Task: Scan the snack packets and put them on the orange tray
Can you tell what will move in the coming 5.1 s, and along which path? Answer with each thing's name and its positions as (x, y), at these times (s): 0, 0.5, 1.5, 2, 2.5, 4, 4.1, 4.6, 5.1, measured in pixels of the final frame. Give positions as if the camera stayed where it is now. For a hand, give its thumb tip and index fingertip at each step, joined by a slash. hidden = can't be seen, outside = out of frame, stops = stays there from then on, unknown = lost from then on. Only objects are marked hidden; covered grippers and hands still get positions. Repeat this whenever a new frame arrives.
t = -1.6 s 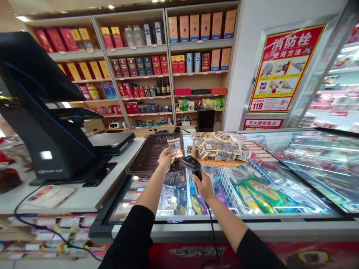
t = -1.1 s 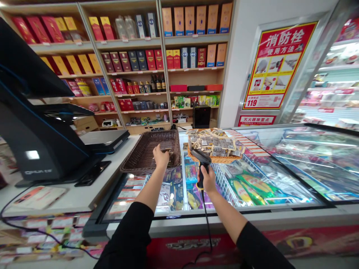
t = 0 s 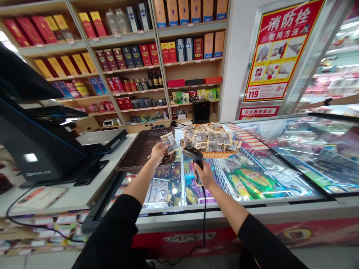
black handheld barcode scanner: (195, 155) (184, 158) (214, 154) (227, 156) (211, 156) (227, 161) (226, 160) (193, 155) (188, 158)
left hand: (170, 144)/(167, 144) (169, 145)/(166, 144) (179, 144)/(182, 138) (214, 146)/(215, 147) (175, 144)/(172, 144) (208, 149)/(210, 147) (207, 146)/(209, 146) (166, 143)/(164, 143) (169, 144)/(168, 143)
right hand: (194, 162)/(195, 166) (184, 167)/(185, 168) (213, 158)/(213, 163) (226, 159)/(225, 164) (210, 160)/(210, 165) (228, 163)/(225, 169) (226, 162)/(224, 169) (192, 162)/(193, 167) (187, 167)/(189, 170)

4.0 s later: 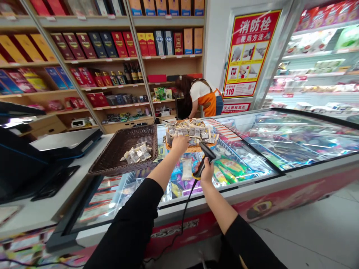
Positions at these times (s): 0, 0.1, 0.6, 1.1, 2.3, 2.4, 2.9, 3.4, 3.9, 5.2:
black handheld barcode scanner: (206, 154) (205, 154) (175, 151) (170, 155) (202, 148) (201, 148) (193, 151) (167, 151) (169, 151) (201, 147)
clear snack packet with tan edges: hidden hidden hidden hidden (172, 130) (172, 129) (156, 138) (156, 140) (156, 140) hidden
left hand: (190, 144)/(192, 143) (189, 142)/(190, 142) (147, 142)/(144, 142) (151, 143)/(150, 142) (184, 134)/(178, 136) (185, 134)/(180, 137) (154, 143)/(152, 144) (149, 147)/(152, 145) (150, 146)/(151, 142) (170, 136)/(167, 136)
right hand: (207, 156)/(205, 161) (205, 156)/(204, 162) (174, 159)/(176, 163) (169, 164)/(171, 166) (200, 152)/(201, 157) (200, 152)/(200, 157) (191, 154)/(192, 159) (166, 161)/(166, 165) (167, 161)/(168, 164) (200, 151)/(199, 156)

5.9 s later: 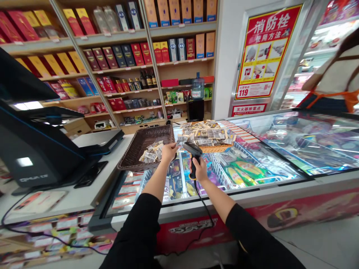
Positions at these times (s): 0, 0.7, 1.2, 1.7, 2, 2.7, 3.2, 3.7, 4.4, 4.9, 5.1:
black handheld barcode scanner: (194, 152) (195, 153) (196, 153) (214, 147) (226, 147) (206, 148) (194, 151) (195, 151) (210, 148) stops
left hand: (179, 146)/(178, 149) (180, 146)/(179, 148) (180, 146)/(177, 150) (167, 143)/(160, 134) (201, 133)/(200, 134) (177, 138)/(175, 138) (174, 140)/(173, 140) (171, 141)/(170, 140) unknown
right hand: (192, 158)/(192, 161) (193, 159)/(193, 161) (194, 159)/(192, 161) (212, 150)/(213, 155) (226, 150)/(225, 155) (206, 154)/(207, 158) (195, 159)/(196, 163) (195, 158)/(196, 163) (209, 152)/(208, 158) stops

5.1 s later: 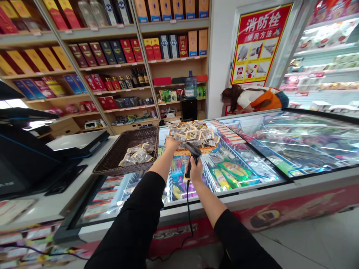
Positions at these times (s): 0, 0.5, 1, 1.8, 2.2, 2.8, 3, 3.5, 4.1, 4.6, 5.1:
black handheld barcode scanner: (194, 152) (176, 158) (173, 159) (186, 157) (212, 159) (179, 171) (180, 173) (177, 177) (170, 179) (187, 167) (202, 161)
clear snack packet with tan edges: (177, 137) (157, 142) (157, 142) hidden hidden hidden hidden hidden hidden hidden hidden
left hand: (182, 141)/(178, 143) (156, 145)/(154, 143) (156, 148)/(154, 145) (149, 148)/(142, 138) (195, 146)/(195, 142) (164, 169)/(164, 166) (162, 171)/(163, 169) (162, 170)/(164, 168) (162, 170)/(164, 167) (141, 157)/(143, 146) (188, 147)/(185, 140)
right hand: (192, 156)/(191, 161) (175, 166)/(176, 169) (173, 169)/(175, 171) (185, 162)/(186, 165) (210, 161)/(209, 167) (178, 176)/(179, 180) (179, 179)/(180, 182) (175, 183)/(178, 185) (167, 186)/(171, 188) (184, 173)/(188, 176) (202, 163)/(203, 168)

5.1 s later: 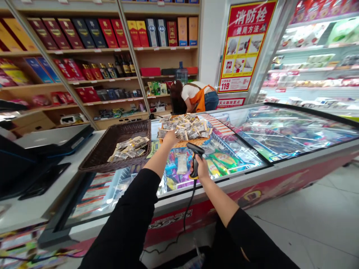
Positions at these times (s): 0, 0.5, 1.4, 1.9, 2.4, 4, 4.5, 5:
black handheld barcode scanner: (196, 152) (196, 153) (194, 157) (172, 159) (159, 157) (185, 158) (180, 162) (180, 161)
clear snack packet with tan edges: hidden (172, 137) (183, 164) (146, 137) (141, 139) hidden hidden hidden
left hand: (181, 140)/(178, 133) (168, 141)/(173, 140) (184, 172)/(180, 166) (145, 142)/(144, 140) (141, 145)/(139, 142) (166, 153)/(165, 151) (160, 155)/(159, 153) (165, 157)/(164, 154)
right hand: (196, 153)/(196, 159) (195, 155)/(195, 159) (193, 160)/(194, 164) (173, 167)/(176, 169) (159, 166)/(161, 168) (183, 164)/(185, 167) (179, 170)/(181, 173) (180, 168)/(183, 172)

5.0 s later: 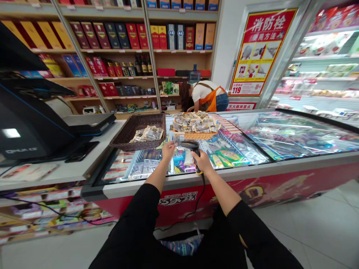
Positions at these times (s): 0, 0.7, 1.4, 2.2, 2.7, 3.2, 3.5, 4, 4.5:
black handheld barcode scanner: (191, 146) (199, 138) (199, 138) (180, 141) (195, 138) (205, 134) (205, 135) (180, 138) (181, 138)
clear snack packet with tan edges: hidden hidden (175, 123) (165, 126) hidden hidden hidden hidden hidden
clear snack packet with tan edges: hidden hidden hidden hidden hidden (179, 116) (181, 119) (168, 124) (169, 124)
left hand: (177, 145)/(176, 142) (183, 130)/(182, 128) (175, 124)/(173, 124) (165, 129)/(163, 128) (160, 127)/(151, 114) (186, 123)/(182, 120) (182, 122)/(178, 121) (168, 129)/(166, 126) (168, 130)/(167, 126)
right hand: (191, 152)/(193, 156) (200, 140)/(198, 144) (199, 140)/(199, 145) (180, 148)/(180, 150) (194, 141)/(194, 145) (204, 137)/(205, 142) (203, 137)/(203, 142) (179, 144)/(180, 147) (180, 144)/(181, 148)

